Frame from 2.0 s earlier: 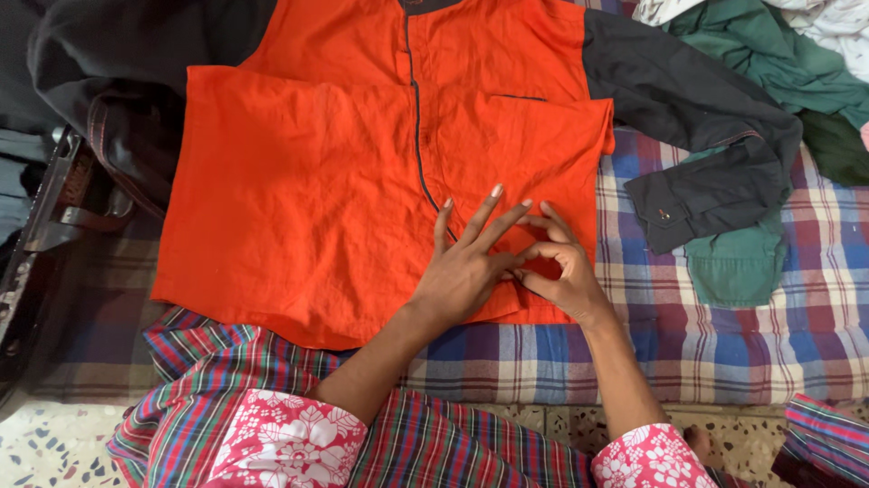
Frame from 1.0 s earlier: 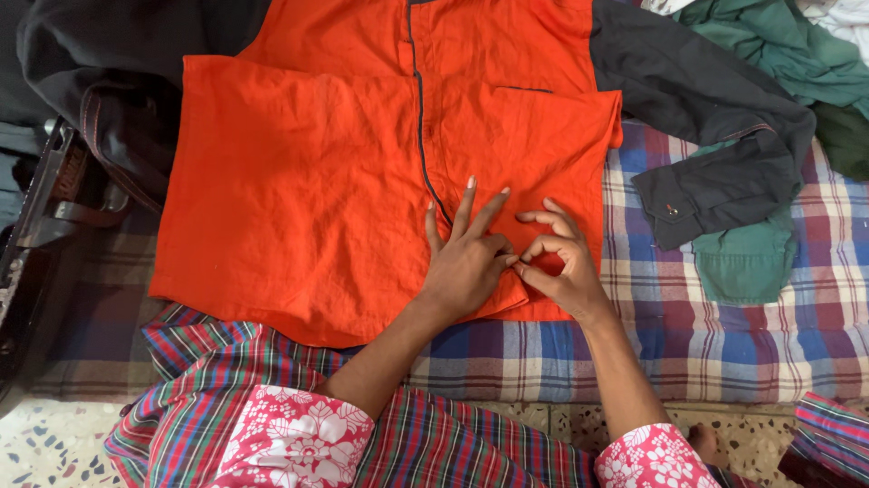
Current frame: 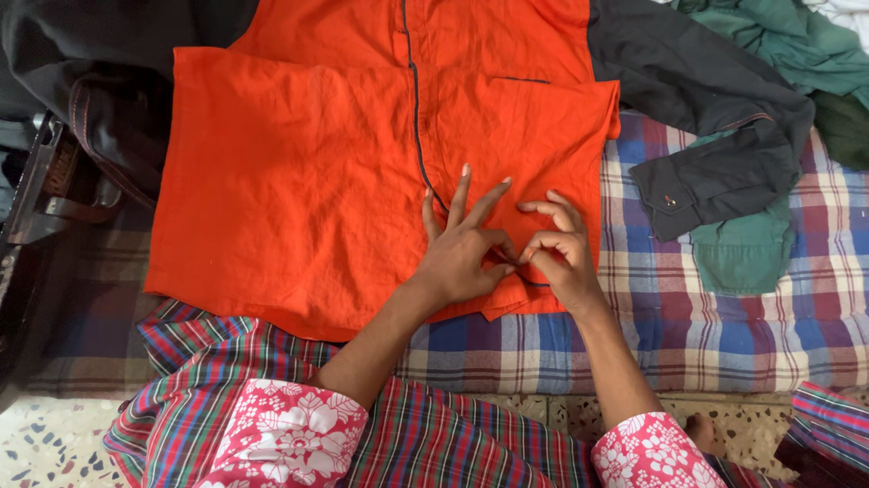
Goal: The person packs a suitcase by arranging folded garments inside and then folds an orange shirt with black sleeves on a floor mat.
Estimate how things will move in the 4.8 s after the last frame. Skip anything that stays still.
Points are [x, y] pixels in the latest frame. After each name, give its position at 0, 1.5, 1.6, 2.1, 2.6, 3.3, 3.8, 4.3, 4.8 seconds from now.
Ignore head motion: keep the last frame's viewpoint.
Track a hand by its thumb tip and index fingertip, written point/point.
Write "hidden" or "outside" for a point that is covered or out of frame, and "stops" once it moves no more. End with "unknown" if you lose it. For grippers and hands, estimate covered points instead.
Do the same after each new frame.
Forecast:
orange shirt with black sleeves: [399, 141] [398, 136] [398, 135] [402, 139] [404, 132] [420, 157] [441, 198] [415, 242] [430, 216]
left hand: [504, 277]/[504, 264] [511, 255]/[510, 249] [512, 257]/[511, 249] [509, 248]/[500, 245] [485, 233]/[454, 140] [415, 257]/[422, 232] [417, 328]/[412, 316] [400, 387]/[390, 353] [371, 265]/[374, 250]
right hand: [527, 256]/[525, 261] [526, 250]/[523, 259] [528, 245]/[525, 258] [527, 268]/[521, 260] [532, 266]/[522, 229] [505, 283]/[496, 251] [511, 341]/[520, 326] [484, 372]/[501, 364] [495, 278]/[517, 235]

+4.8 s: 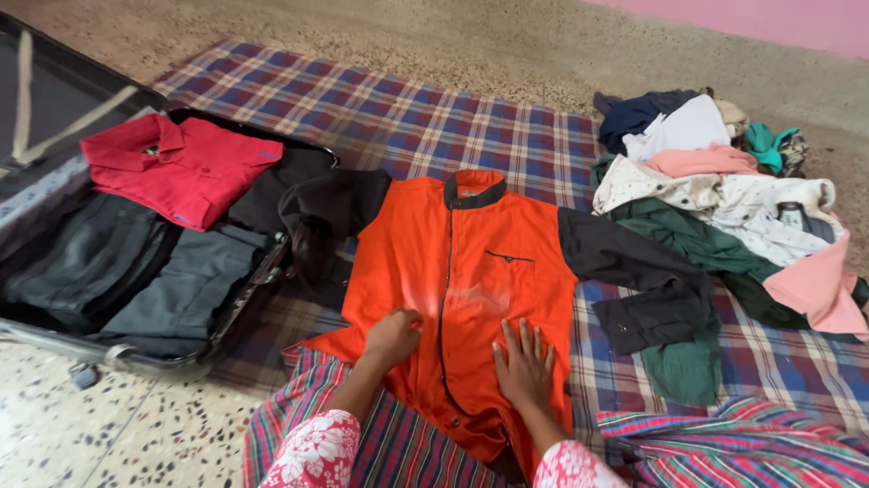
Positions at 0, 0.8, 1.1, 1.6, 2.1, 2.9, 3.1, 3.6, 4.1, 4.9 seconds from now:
orange shirt with black sleeves: [455, 301] [455, 320] [466, 332] [461, 334] [464, 341] [470, 361] [465, 350] [471, 360] [491, 373] [606, 263]
left hand: [417, 326]/[419, 320] [421, 344]/[410, 342] [404, 349]/[393, 339] [405, 315]/[395, 312] [405, 311]/[409, 312] [398, 309]/[402, 299] [430, 325]/[435, 308] [427, 331]/[429, 315] [427, 348]/[430, 339] outside
right hand: [494, 346]/[508, 320] [505, 357]/[499, 346] [554, 393]/[554, 398] [550, 357]/[550, 343] [514, 361]/[510, 334] [566, 356]/[574, 329] [528, 331]/[534, 299] [532, 325]/[539, 324] [587, 338]/[570, 312] outside

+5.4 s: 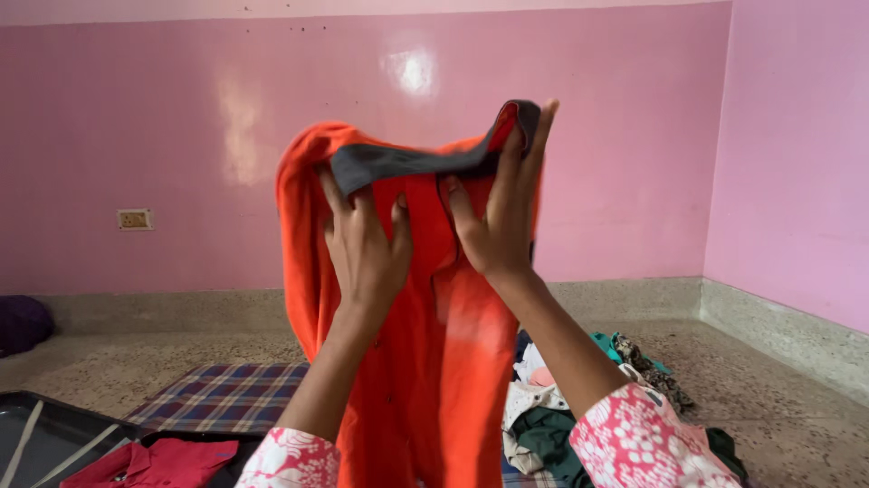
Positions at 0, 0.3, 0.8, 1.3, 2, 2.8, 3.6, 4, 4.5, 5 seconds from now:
orange shirt with black sleeves: [418, 325] [417, 335] [428, 442] outside outside outside outside outside outside outside
left hand: [397, 205]/[355, 173] [382, 221]/[358, 192] [401, 319]/[377, 298] outside [418, 446]/[411, 431] outside outside outside stops
right hand: [455, 178]/[521, 118] [457, 186]/[493, 134] [457, 320]/[490, 272] outside/[470, 455] [427, 428]/[439, 389] outside outside outside/[634, 483] outside outside

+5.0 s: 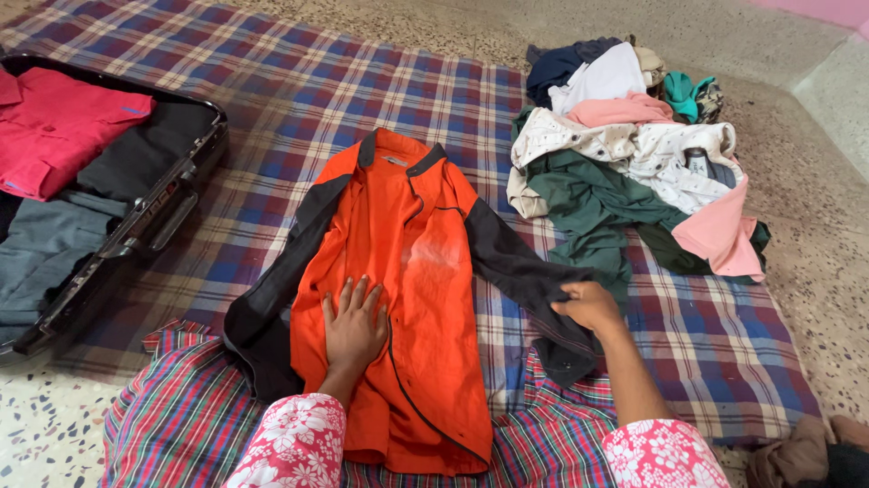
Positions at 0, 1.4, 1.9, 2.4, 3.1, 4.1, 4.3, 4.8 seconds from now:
orange shirt with black sleeves: [398, 296] [394, 292] [393, 293] [393, 292] [393, 282] [385, 285] [386, 287] [368, 275]
left hand: [383, 308]/[376, 285] [382, 305]/[375, 281] [382, 307]/[375, 283] [382, 306]/[375, 282] [383, 301]/[376, 279] [303, 281]/[294, 276] [288, 290]/[279, 290] [193, 251]/[162, 214]
right hand: [553, 306]/[566, 283] [506, 281]/[511, 254] [533, 287]/[534, 263] [619, 290]/[651, 277] [402, 303]/[411, 273] [402, 309]/[406, 279] stops

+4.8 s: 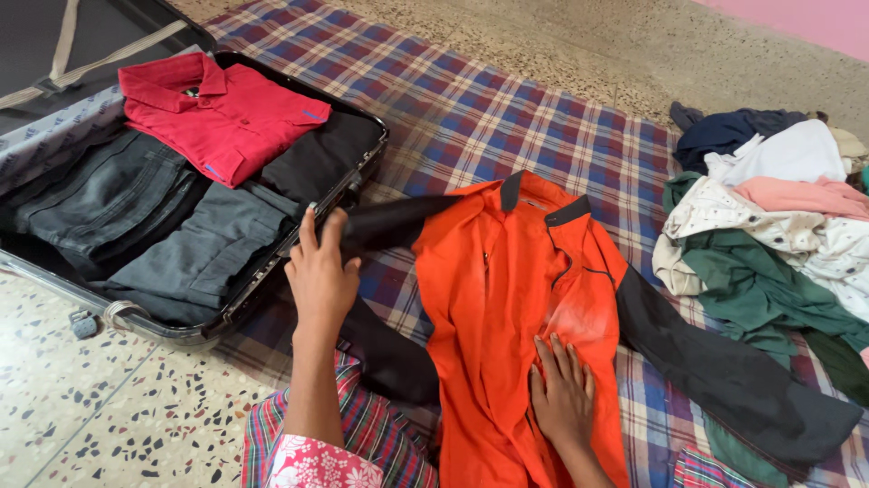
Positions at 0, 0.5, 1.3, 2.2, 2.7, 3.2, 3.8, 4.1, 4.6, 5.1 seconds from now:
left hand: [355, 265]/[339, 224] [359, 319]/[347, 298] [431, 292]/[425, 271] [425, 318]/[440, 282] [408, 310]/[427, 281] [414, 315]/[426, 282] [414, 314]/[431, 286] [414, 316]/[430, 288] [436, 323]/[430, 285] outside/[582, 420]
right hand: [534, 370]/[543, 338] [536, 369]/[543, 337] [533, 364]/[542, 333] [665, 355]/[668, 352] [730, 349]/[738, 341] [575, 365]/[598, 362] [502, 351]/[509, 329] [463, 366]/[470, 344] [620, 396]/[623, 380] [582, 402]/[597, 382]

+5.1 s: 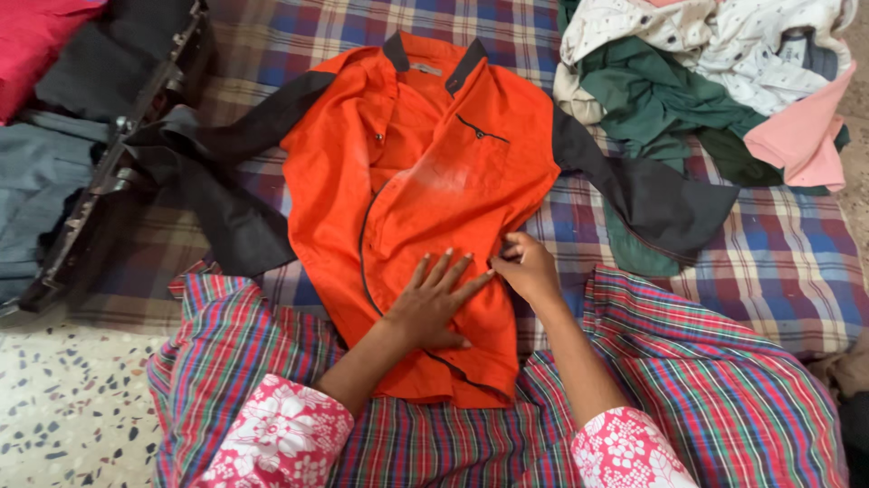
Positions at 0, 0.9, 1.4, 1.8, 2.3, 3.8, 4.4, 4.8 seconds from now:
orange shirt with black sleeves: [414, 210] [425, 217] [440, 220] [436, 232] [436, 224] [417, 229] [418, 209] [416, 183]
left hand: [472, 351]/[489, 273] [454, 346]/[459, 288] [451, 363]/[462, 296] [415, 281]/[399, 249] [352, 232]/[345, 253] [280, 205]/[274, 197] [267, 142]/[269, 105] [280, 90]/[279, 44]
right hand: [494, 258]/[507, 236] [498, 287]/[502, 293] [580, 294]/[594, 296] [559, 296]/[577, 270] [388, 364]/[357, 358] [543, 223]/[535, 219] [575, 157]/[573, 127] [566, 108]/[574, 73]

